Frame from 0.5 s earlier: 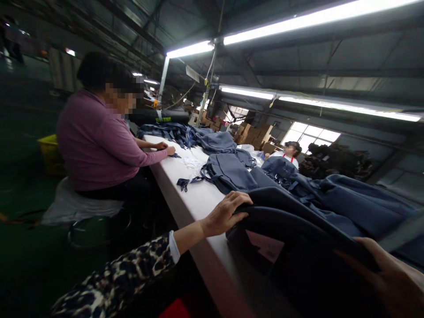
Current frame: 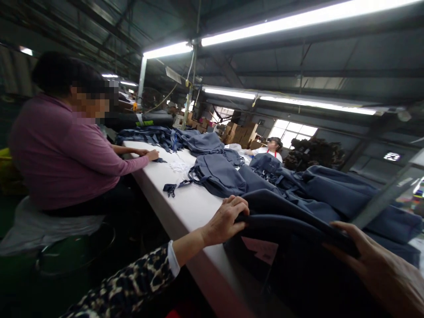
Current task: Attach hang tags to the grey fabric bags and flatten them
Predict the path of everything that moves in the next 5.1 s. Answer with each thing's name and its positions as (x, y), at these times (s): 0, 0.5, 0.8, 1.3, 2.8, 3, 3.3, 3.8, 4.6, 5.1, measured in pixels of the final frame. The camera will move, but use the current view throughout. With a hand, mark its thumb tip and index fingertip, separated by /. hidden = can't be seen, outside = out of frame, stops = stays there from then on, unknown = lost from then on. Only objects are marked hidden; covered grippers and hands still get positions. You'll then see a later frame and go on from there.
grey fabric bag with handles and hang tags: (298, 247) (297, 248) (294, 247) (299, 251) (271, 253) (265, 253) (255, 246) (251, 245) (271, 262) (290, 292)
left hand: (246, 222)/(248, 218) (245, 222)/(250, 218) (253, 228)/(257, 225) (251, 228)/(253, 228) (252, 207)/(249, 211) (240, 220)/(236, 223) (232, 217)/(229, 224) (230, 226)/(231, 223) (229, 225)/(231, 223) (242, 220)/(243, 209)
right hand: (328, 243)/(330, 230) (316, 253)/(315, 242) (323, 253)/(317, 243) (334, 270)/(324, 260) unknown

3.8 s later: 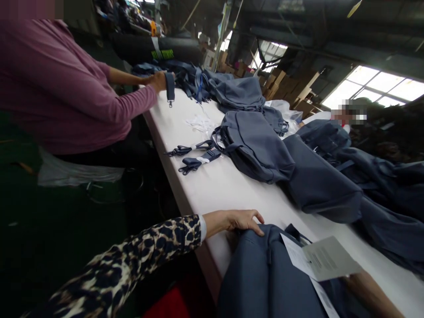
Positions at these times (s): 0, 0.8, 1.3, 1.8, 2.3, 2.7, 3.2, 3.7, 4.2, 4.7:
grey fabric bag with handles and hang tags: (298, 287) outside outside outside outside outside outside outside outside outside
left hand: (264, 238)/(264, 226) (264, 237)/(265, 227) (301, 257)/(300, 226) outside unknown
right hand: (339, 264)/(332, 264) outside/(300, 304) outside/(298, 303) outside outside unknown

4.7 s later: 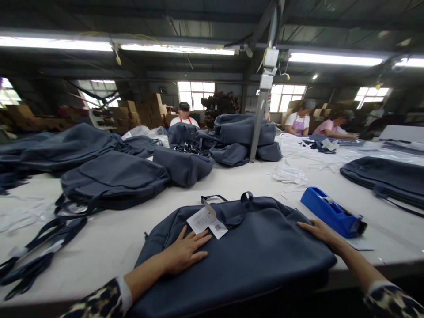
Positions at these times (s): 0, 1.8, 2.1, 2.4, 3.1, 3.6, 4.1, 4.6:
grey fabric bag with handles and hang tags: (238, 247) (226, 243) (228, 246) (227, 247) (227, 251) (230, 253) (232, 252) (227, 249)
left hand: (207, 252)/(214, 235) (215, 200)/(216, 200) (246, 283)/(239, 262) (240, 278)/(240, 279) (243, 259)/(243, 264) (256, 314)/(248, 278) (247, 299)/(248, 285) outside

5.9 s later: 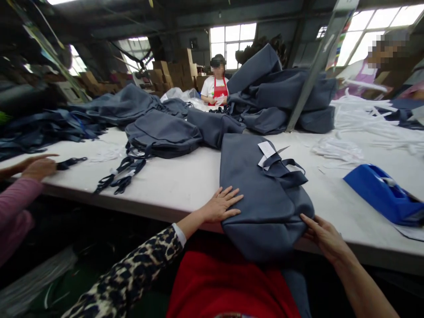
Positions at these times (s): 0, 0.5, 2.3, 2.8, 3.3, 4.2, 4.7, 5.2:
grey fabric bag with handles and hang tags: (262, 194) (267, 191) (272, 189) (266, 195) (265, 197) (261, 191) (263, 188) (258, 182)
left hand: (240, 214)/(244, 198) (255, 216)/(257, 198) (247, 145)/(241, 138) (242, 147)/(233, 144) (219, 162)/(210, 162) (236, 199)/(241, 186) (240, 199)/(244, 184) (254, 204)/(248, 188)
right hand: (298, 218)/(297, 215) (309, 203)/(313, 206) unknown

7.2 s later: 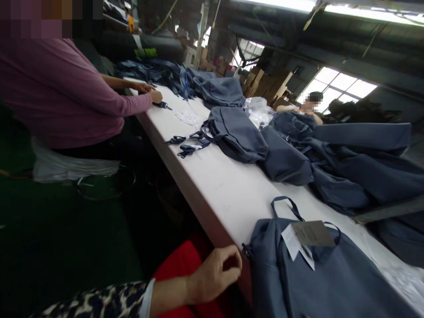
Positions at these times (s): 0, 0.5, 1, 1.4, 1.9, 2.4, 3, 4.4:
grey fabric bag with handles and hang tags: hidden (332, 282) (332, 282) (310, 262) (315, 264) (317, 267) (318, 260) (311, 260)
left hand: (239, 279)/(243, 276) (295, 297)/(292, 271) (297, 300)/(288, 270) (253, 238)/(255, 228) (275, 253)/(265, 231) (266, 255)/(266, 238) (285, 276)/(285, 270) (290, 288)/(287, 282)

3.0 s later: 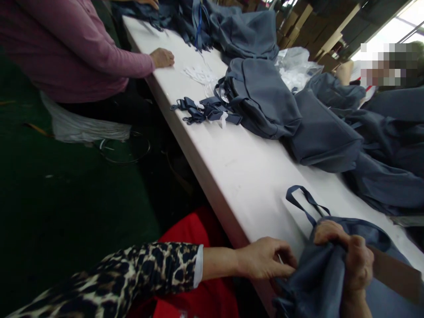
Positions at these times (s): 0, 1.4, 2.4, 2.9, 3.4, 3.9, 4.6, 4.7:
grey fabric bag with handles and hang tags: (354, 278) (342, 275) (335, 274) (330, 277) (353, 308) (346, 316) (337, 312) (337, 312)
left hand: (299, 281)/(299, 273) (307, 304)/(301, 289) (282, 270)/(282, 276) (269, 274)/(265, 265) (272, 266)/(269, 260) (275, 270)/(271, 263) (318, 258)/(330, 237) (317, 252)/(324, 242)
right hand: (360, 239)/(323, 245) (381, 263)/(336, 268) (338, 241)/(318, 257) (309, 233)/(304, 252) (260, 213)/(260, 218) (323, 262)/(317, 248) (339, 270)/(327, 259) (343, 273)/(334, 269)

